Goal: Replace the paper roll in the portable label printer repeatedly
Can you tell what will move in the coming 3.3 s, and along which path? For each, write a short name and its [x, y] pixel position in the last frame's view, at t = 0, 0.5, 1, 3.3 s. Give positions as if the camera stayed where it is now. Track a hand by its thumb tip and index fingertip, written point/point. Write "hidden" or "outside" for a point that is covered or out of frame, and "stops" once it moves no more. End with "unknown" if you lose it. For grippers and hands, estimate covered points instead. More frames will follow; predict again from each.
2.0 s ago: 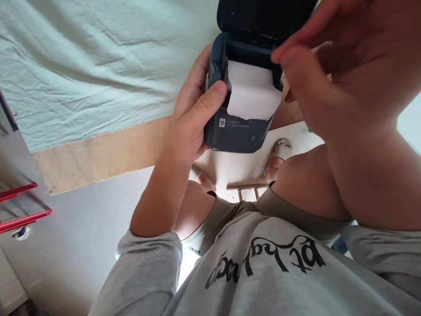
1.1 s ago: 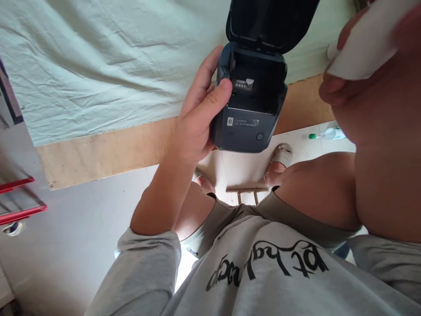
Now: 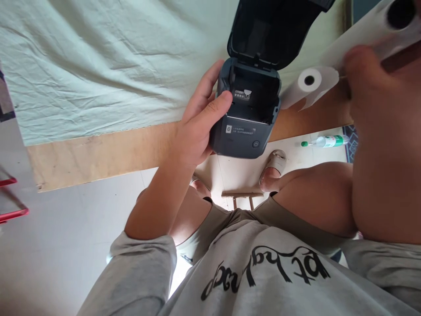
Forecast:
thin white paper roll with wide black core: hidden hidden [259, 92] [242, 132]
left hand: [228, 88]/[236, 61] [229, 88]/[235, 60] [228, 92]/[233, 60] [243, 93]/[237, 71]

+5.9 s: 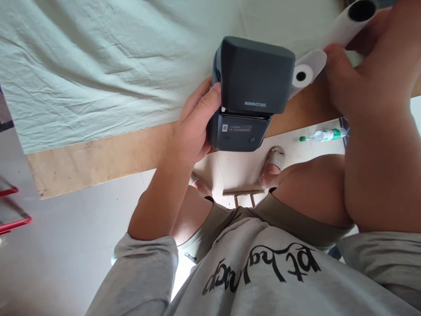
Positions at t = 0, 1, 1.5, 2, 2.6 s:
thick white paper roll with small core: [304, 74] [300, 76] [291, 69] [278, 61] [258, 88]
thin white paper roll with wide black core: [349, 26] [360, 34] stops
right hand: [328, 64]/outside [293, 99]/[293, 68] unknown

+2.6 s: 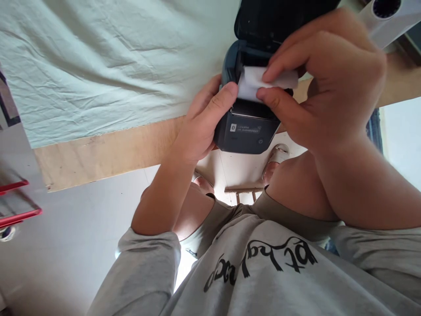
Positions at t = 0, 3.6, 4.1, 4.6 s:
dark portable label printer: [253, 98] [254, 97] [268, 87] [271, 78]
thick white paper roll with small core: [266, 82] [240, 123] [258, 115] [263, 118]
left hand: [237, 72]/[252, 81] [243, 97]/[246, 67] [270, 85]/[263, 71] [220, 59]/[253, 68]
right hand: [273, 97]/[270, 78] [332, 161]/[324, 158] unknown

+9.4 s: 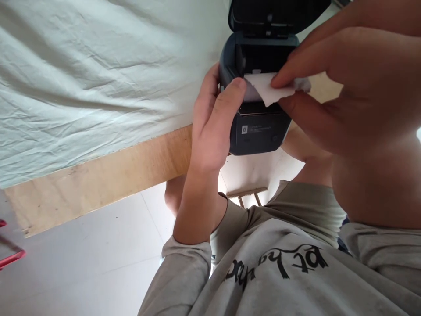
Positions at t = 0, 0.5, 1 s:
thin white paper roll with wide black core: [266, 87] [268, 96] [273, 122]
left hand: [239, 74]/[249, 68] [264, 116]/[250, 40] [271, 115]/[251, 42]

